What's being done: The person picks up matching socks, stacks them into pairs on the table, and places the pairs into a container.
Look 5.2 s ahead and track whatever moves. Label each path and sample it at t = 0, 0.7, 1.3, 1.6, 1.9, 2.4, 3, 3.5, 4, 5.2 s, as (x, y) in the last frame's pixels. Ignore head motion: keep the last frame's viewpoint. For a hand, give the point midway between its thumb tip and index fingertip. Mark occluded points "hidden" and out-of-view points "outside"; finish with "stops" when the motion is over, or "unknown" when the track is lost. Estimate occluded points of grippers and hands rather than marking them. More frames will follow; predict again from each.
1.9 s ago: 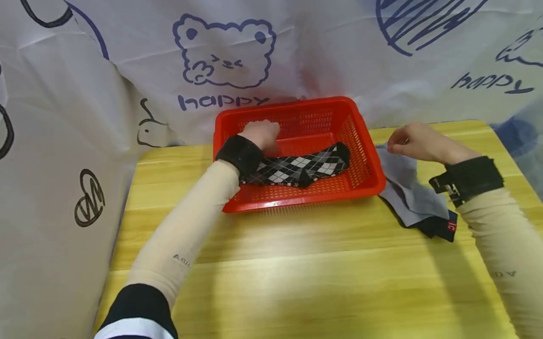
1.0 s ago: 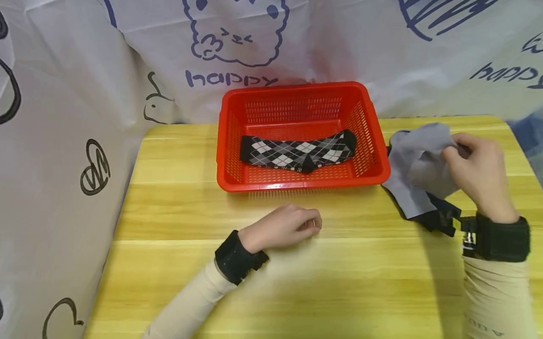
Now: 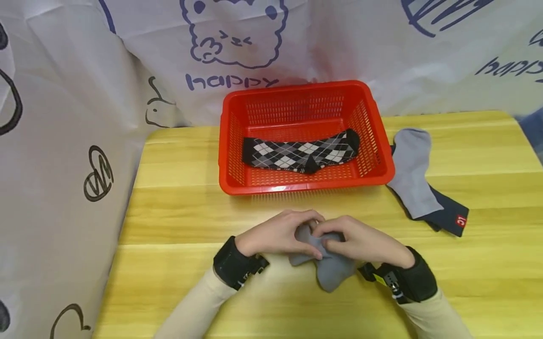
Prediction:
gray sock: (327, 258) (316, 232) (315, 220) (314, 223) (316, 227) (313, 230) (311, 228) (312, 228) (312, 228) (322, 227)
left hand: (319, 238) (297, 222) (281, 216) (281, 217) (279, 229) (288, 233) (282, 231) stops
right hand: (314, 241) (325, 228) (341, 222) (340, 225) (341, 236) (331, 232) (334, 232) (336, 230) (337, 230) (412, 188)

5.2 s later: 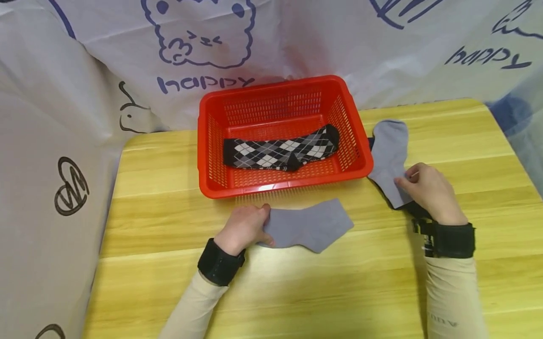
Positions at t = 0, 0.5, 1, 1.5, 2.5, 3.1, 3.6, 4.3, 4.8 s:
gray sock: (389, 164) (389, 163) (390, 165) (409, 157) (313, 260) (300, 226) stops
left hand: (268, 230) (269, 230) (268, 231) (267, 233) (296, 246) (266, 213) (264, 207) (263, 211) (271, 212)
right hand: (392, 179) (391, 179) (394, 173) (412, 159) (328, 247) (319, 210) (324, 207) (330, 208) (325, 209)

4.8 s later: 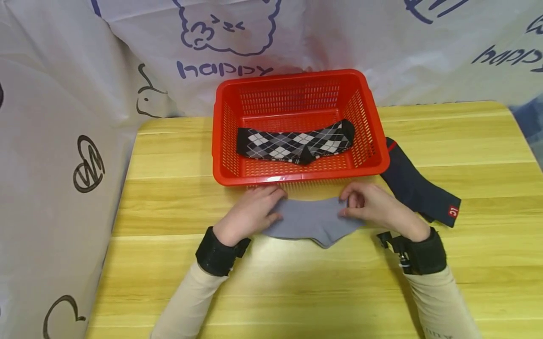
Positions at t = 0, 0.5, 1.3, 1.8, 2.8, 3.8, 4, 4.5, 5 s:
gray sock: (311, 219) (305, 219) (310, 222) (313, 222) (315, 221) (304, 221) (305, 220) (307, 223) (305, 233)
left hand: (282, 205) (281, 227) (292, 213) (291, 214) (290, 214) (280, 224) (286, 216) (284, 205) (284, 216)
right hand: (336, 205) (316, 229) (326, 202) (338, 198) (347, 210) (313, 240) (313, 232) (321, 208) (319, 217)

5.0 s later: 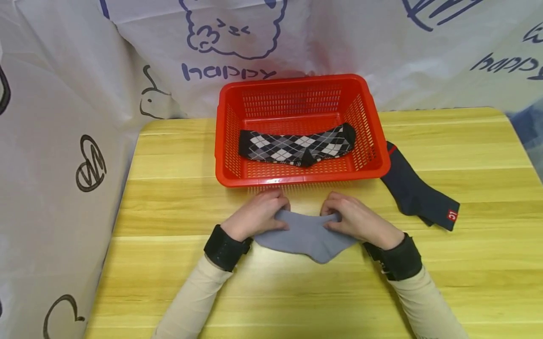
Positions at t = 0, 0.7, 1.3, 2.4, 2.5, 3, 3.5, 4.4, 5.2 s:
gray sock: hidden hidden (314, 248) (306, 210) (306, 200) (320, 142) (306, 141) stops
gray sock: (306, 234) (309, 237) (306, 246) hidden hidden hidden hidden hidden hidden
left hand: (285, 218) (288, 220) (318, 228) (278, 188) (274, 179) (271, 132) (270, 135) (264, 139) (300, 144)
right hand: (320, 219) (329, 224) (312, 213) (321, 212) (325, 203) (330, 136) (321, 132) (323, 130) (394, 131)

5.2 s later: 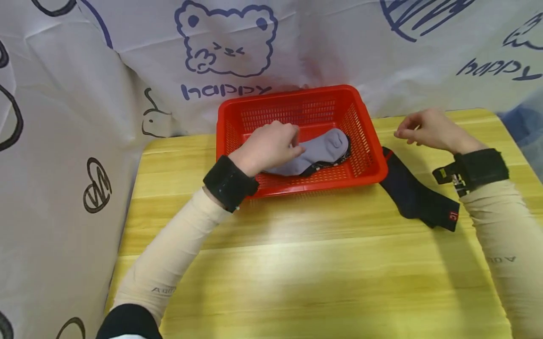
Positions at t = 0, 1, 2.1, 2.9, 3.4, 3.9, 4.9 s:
navy sock with red label: (414, 195) (407, 194) (398, 205) (322, 252) (318, 233) (312, 227) (316, 227)
left hand: (297, 153) (312, 226) (311, 221) (312, 235) (295, 218) (284, 210) (291, 222)
right hand: (388, 136) (397, 176) (403, 192) (313, 234) (326, 226) (339, 216) (336, 211)

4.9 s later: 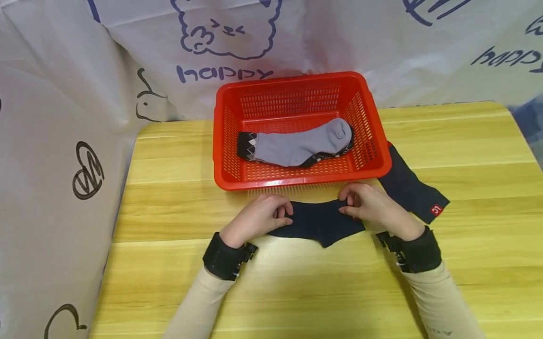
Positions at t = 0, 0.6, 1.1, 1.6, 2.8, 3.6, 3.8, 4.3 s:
navy sock with red label: (410, 186) (410, 186) (410, 186) (410, 186) (405, 192) (397, 196) (401, 208) (353, 249)
left hand: (289, 215) (283, 223) (283, 223) (283, 223) (283, 223) (283, 224) (286, 222) (321, 230)
right hand: (336, 205) (330, 221) (339, 215) (408, 168) (404, 189) (394, 182) (392, 187) (348, 233)

